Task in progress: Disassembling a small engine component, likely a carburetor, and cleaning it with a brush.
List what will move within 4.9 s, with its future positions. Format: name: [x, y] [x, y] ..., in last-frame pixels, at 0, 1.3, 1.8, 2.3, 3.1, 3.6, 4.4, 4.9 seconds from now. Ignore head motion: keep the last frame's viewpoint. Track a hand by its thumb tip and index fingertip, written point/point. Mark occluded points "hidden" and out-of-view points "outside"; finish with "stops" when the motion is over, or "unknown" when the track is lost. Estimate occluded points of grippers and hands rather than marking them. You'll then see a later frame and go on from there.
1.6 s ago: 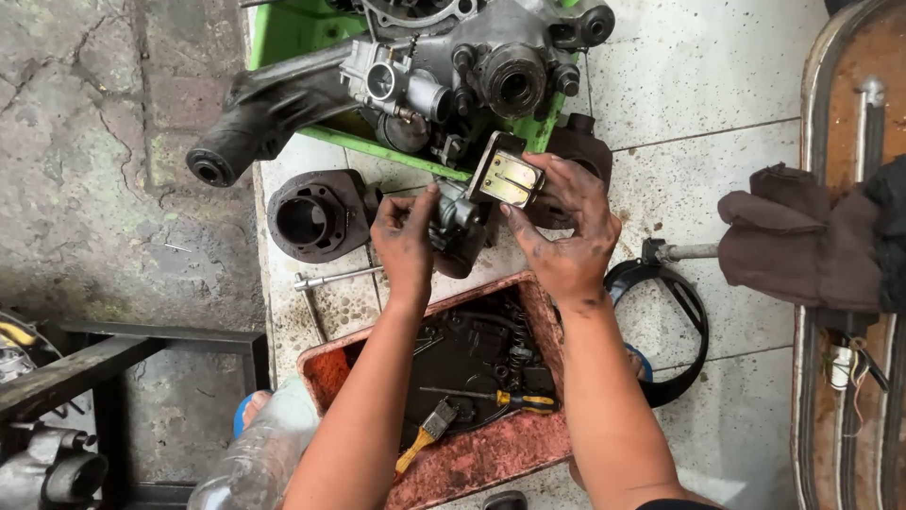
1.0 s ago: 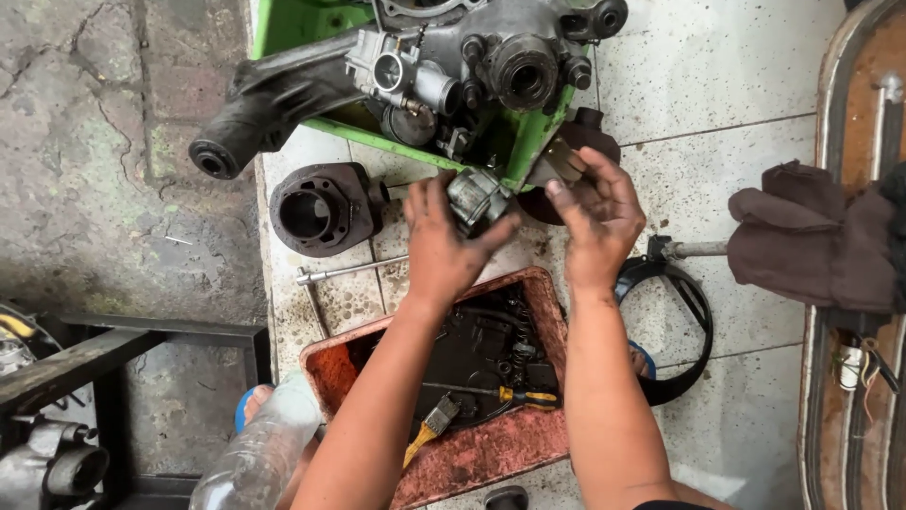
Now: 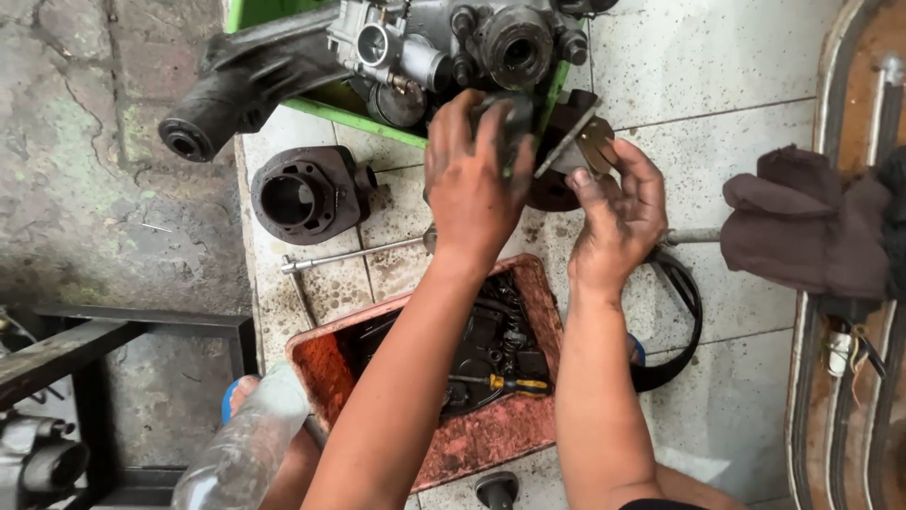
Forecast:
metal reed valve block with brass-colored petals: [580, 142] [457, 452] outside outside outside [361, 500] outside outside
yellow and black screwdriver: [494, 381] [506, 357] [498, 353] outside outside outside outside outside
small gray metal carburetor part: [507, 119] [485, 215] stops
left hand: [528, 137]/[501, 106] [412, 430]/[475, 402] outside outside outside/[279, 481] outside/[351, 441] outside outside
right hand: [582, 176]/[623, 149] [526, 348]/[530, 339] [518, 340]/[523, 329] outside/[492, 469] unknown

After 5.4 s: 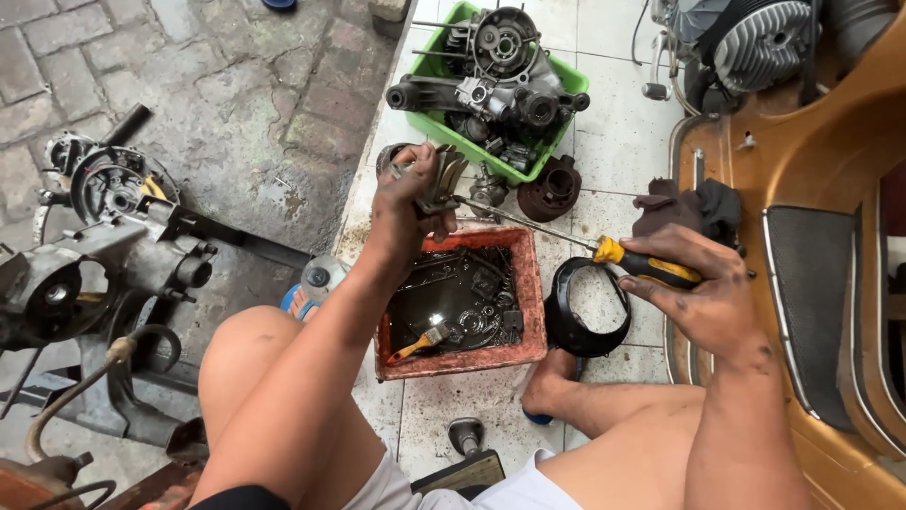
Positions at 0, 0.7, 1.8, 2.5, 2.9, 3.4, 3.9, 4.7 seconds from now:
metal reed valve block with brass-colored petals: [440, 180] [440, 178] [425, 182] [452, 178] [443, 185] [444, 182] [461, 188] [471, 204]
yellow and black screwdriver: [603, 249] [603, 252] [580, 260] [621, 232] [620, 236] [613, 237] [635, 225] [603, 266]
left hand: [433, 164]/[431, 172] [435, 153]/[436, 171] [423, 156]/[417, 172] [435, 158]/[445, 172] [433, 169]/[437, 181] [427, 164]/[440, 175] [444, 170]/[449, 183] [448, 181]/[483, 192]
right hand: [619, 291]/[625, 246] [623, 275]/[640, 245] [587, 286]/[603, 261] [718, 211]/[661, 212] [679, 234]/[692, 232] [699, 211]/[663, 206] [681, 236]/[719, 211] [690, 293]/[732, 243]

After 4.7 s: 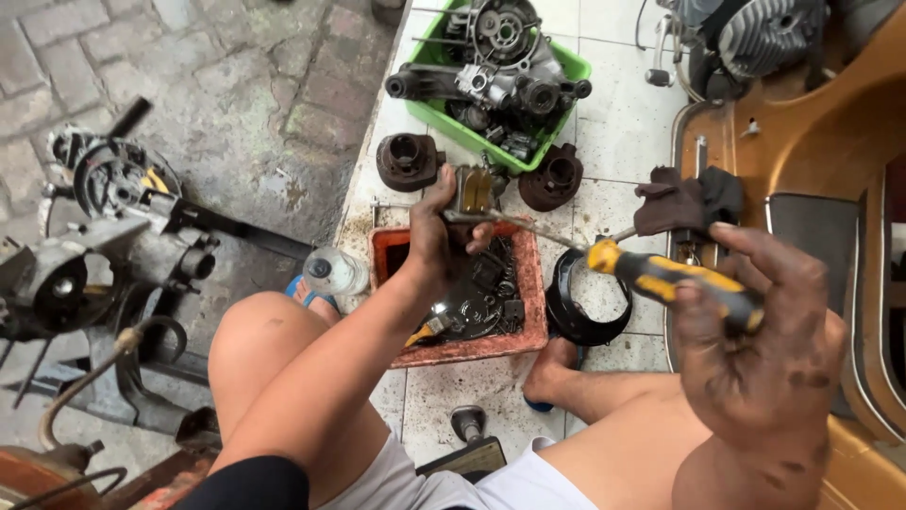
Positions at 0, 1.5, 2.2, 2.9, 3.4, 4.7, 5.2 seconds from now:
metal reed valve block with brass-colored petals: [473, 194] [473, 220] [472, 221] [475, 223] [470, 214] [465, 201] [468, 202]
yellow and black screwdriver: [603, 256] [592, 210] [601, 216] [612, 227] [616, 235] [622, 228] [636, 228]
left hand: [449, 172]/[484, 183] [450, 197]/[489, 231] [452, 202]/[477, 223] [452, 198]/[485, 220] [444, 187]/[482, 219] [436, 175]/[475, 194] [434, 175]/[469, 185]
right hand: [690, 283]/[732, 232] [625, 220]/[671, 158] [668, 198]/[686, 158] [673, 211]/[714, 166] [668, 230]/[741, 155] [696, 209]/[723, 202] [733, 212]/[751, 213]

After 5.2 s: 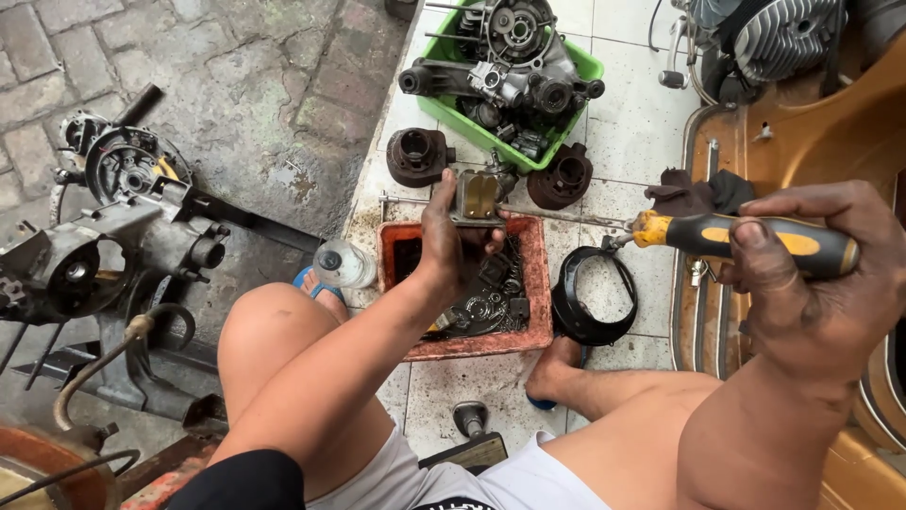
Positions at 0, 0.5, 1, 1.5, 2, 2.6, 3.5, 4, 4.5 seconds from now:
metal reed valve block with brass-colored petals: [478, 198] [481, 199] [474, 198] [469, 211] [454, 198] [420, 165] [423, 172] [461, 222] [492, 270]
yellow and black screwdriver: [648, 228] [630, 237] [608, 248] [612, 243] [612, 239] [580, 237] [585, 231] [598, 256] [575, 281]
left hand: [447, 171]/[480, 181] [455, 174]/[476, 179] [446, 170]/[473, 176] [443, 189]/[474, 197] [426, 169]/[459, 192] [385, 142]/[413, 161] [388, 152]/[437, 161] [446, 205]/[476, 216] [480, 256]/[510, 264]
right hand: [746, 214]/[764, 216] [722, 220]/[741, 221] [656, 287]/[686, 243] [669, 245]/[669, 233] [650, 264]/[634, 217] [603, 255]/[583, 236] [618, 231]/[648, 210] [638, 257]/[652, 253] [591, 251]/[610, 278]

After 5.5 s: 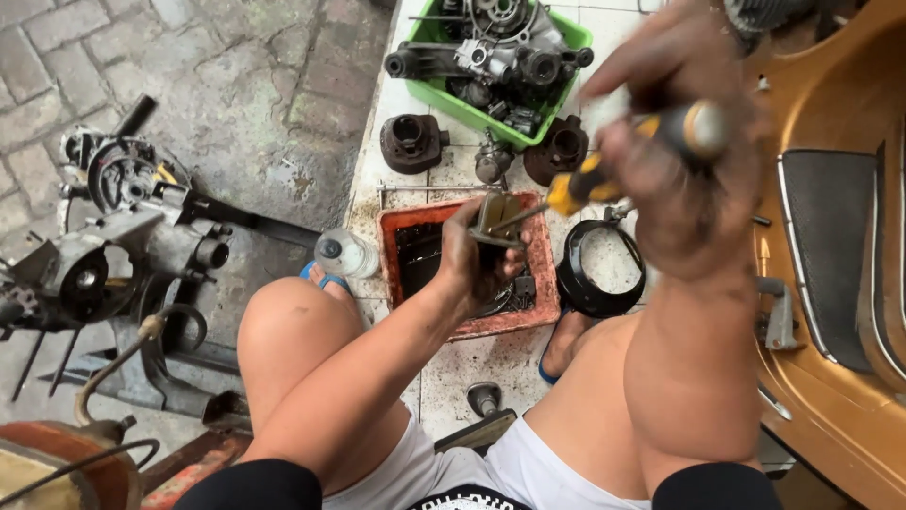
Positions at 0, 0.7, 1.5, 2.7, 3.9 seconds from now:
metal reed valve block with brass-colored petals: [497, 218] [472, 204] [470, 226] [450, 207] [433, 181]
yellow and black screwdriver: [566, 194] [563, 167] [539, 192] [522, 215] [588, 166]
left hand: [485, 200]/[524, 213] [451, 187]/[497, 196] [449, 212]/[488, 218] [424, 199]/[462, 197] [398, 172]/[438, 171]
right hand: [616, 126]/[593, 94] [632, 164]/[621, 121] [550, 223]/[588, 123] [560, 243]/[550, 189] [686, 94]/[687, 121]

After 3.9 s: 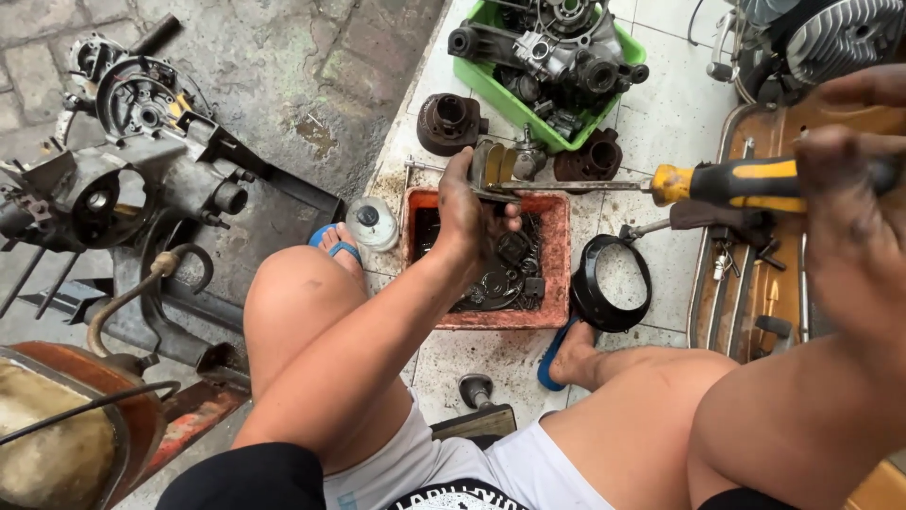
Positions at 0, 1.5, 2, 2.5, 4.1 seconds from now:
left hand: [466, 152]/[500, 159] [473, 152]/[511, 163] [475, 151]/[502, 163] [478, 150]/[505, 163] [477, 150]/[518, 169]
right hand: [795, 133]/[786, 160] [839, 158]/[824, 122] [804, 161]/[866, 68] [814, 146]/[852, 91] unknown

